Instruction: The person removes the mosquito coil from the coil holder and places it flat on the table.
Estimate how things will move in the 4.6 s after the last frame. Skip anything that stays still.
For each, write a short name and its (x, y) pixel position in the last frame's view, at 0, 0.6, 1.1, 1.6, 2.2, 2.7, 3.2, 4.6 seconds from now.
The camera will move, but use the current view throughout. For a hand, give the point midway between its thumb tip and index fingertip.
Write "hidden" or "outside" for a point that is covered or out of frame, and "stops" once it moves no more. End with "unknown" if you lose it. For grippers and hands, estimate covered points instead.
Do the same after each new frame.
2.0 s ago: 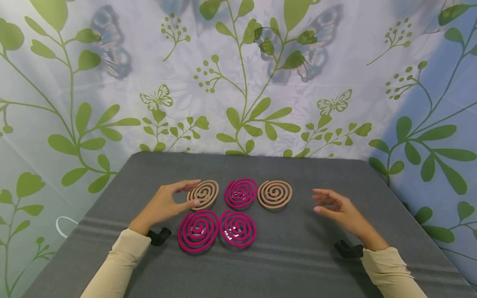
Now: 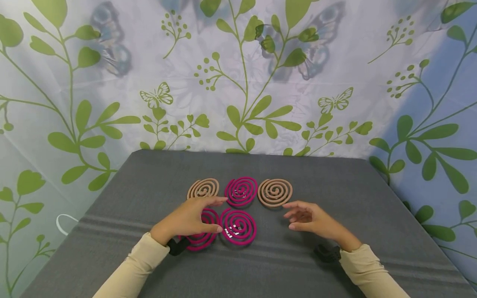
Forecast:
magenta mosquito coil: (238, 227) (238, 227) (238, 227) (238, 227) (238, 226) (238, 226) (239, 219) (260, 206)
left hand: (228, 215) (230, 219) (230, 222) (229, 225) (229, 226) (230, 225) (231, 218) (250, 207)
right hand: (290, 217) (282, 219) (274, 222) (267, 227) (258, 228) (257, 227) (258, 220) (278, 206)

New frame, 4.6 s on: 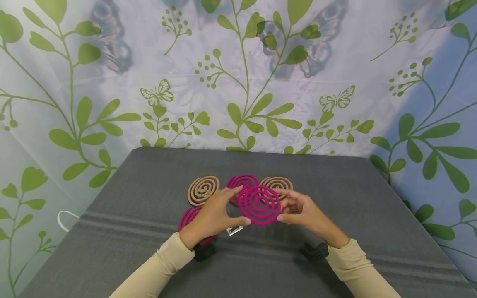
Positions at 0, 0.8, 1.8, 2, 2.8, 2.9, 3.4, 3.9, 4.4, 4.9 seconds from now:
magenta mosquito coil: (260, 204) (279, 197) (301, 192) (304, 193) (315, 193) (316, 193) (320, 196) (321, 197) (318, 199) (314, 199)
left hand: (250, 205) (269, 199) (291, 192) (294, 192) (305, 193) (307, 194) (311, 196) (312, 200) (311, 205) (309, 207)
right hand: (278, 204) (297, 197) (318, 192) (320, 193) (332, 196) (332, 196) (336, 198) (337, 200) (336, 201) (331, 202)

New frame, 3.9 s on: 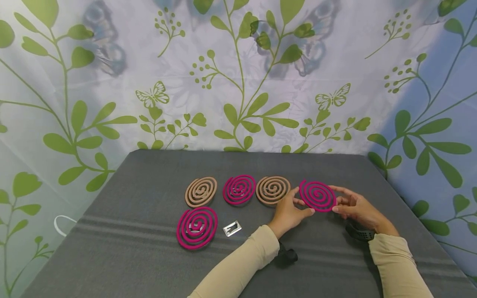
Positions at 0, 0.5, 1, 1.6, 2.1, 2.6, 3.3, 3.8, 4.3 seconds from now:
magenta mosquito coil: (317, 196) (314, 198) (310, 198) stops
left hand: (310, 199) (308, 204) (307, 206) (306, 207) (310, 206) (323, 209) (318, 198) (316, 197) (308, 195)
right hand: (334, 199) (333, 199) (329, 200) (329, 201) (329, 200) (334, 195) (325, 190) (317, 189) (307, 194)

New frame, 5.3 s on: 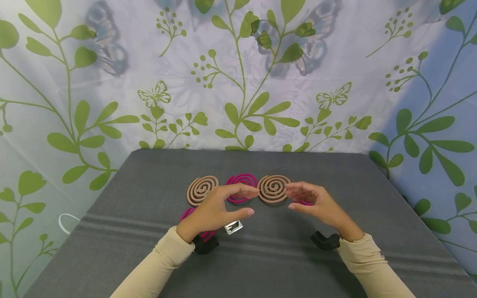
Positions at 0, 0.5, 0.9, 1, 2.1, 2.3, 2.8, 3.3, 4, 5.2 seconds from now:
left hand: (260, 203) (233, 202) (212, 201) (209, 201) (184, 208) (183, 212) (185, 218) stops
right hand: (291, 197) (280, 203) (268, 207) (267, 207) (243, 213) (241, 213) (234, 215) (227, 217) (219, 220) (217, 220)

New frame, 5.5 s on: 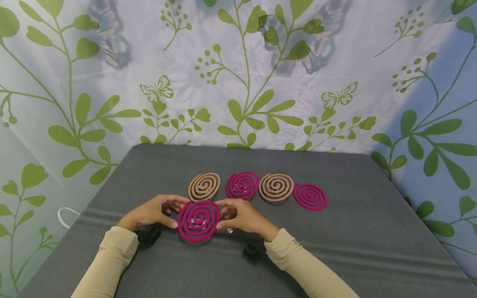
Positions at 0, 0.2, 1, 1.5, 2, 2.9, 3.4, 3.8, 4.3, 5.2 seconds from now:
magenta mosquito coil: (198, 220) (199, 218) (207, 208) (217, 207) (228, 206) (254, 203) (267, 203) (276, 202) (287, 200) (306, 200)
left hand: (187, 215) (187, 213) (194, 203) (201, 202) (213, 202) (239, 201) (252, 200) (262, 200) (274, 198) (293, 198)
right hand: (219, 217) (219, 214) (228, 204) (237, 202) (248, 201) (272, 202) (286, 201) (295, 200) (306, 198) (324, 198)

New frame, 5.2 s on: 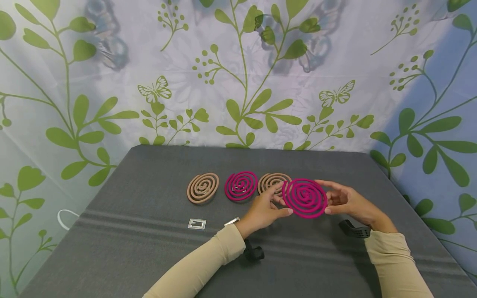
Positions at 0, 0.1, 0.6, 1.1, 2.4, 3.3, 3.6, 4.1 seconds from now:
magenta mosquito coil: (305, 199) (307, 198) (316, 196) (324, 194) (338, 196) (345, 195) (349, 196) (349, 198)
left hand: (292, 197) (294, 197) (305, 195) (312, 193) (325, 198) (333, 200) stops
right hand: (322, 197) (324, 196) (336, 195) (345, 196) (359, 200) (367, 200) stops

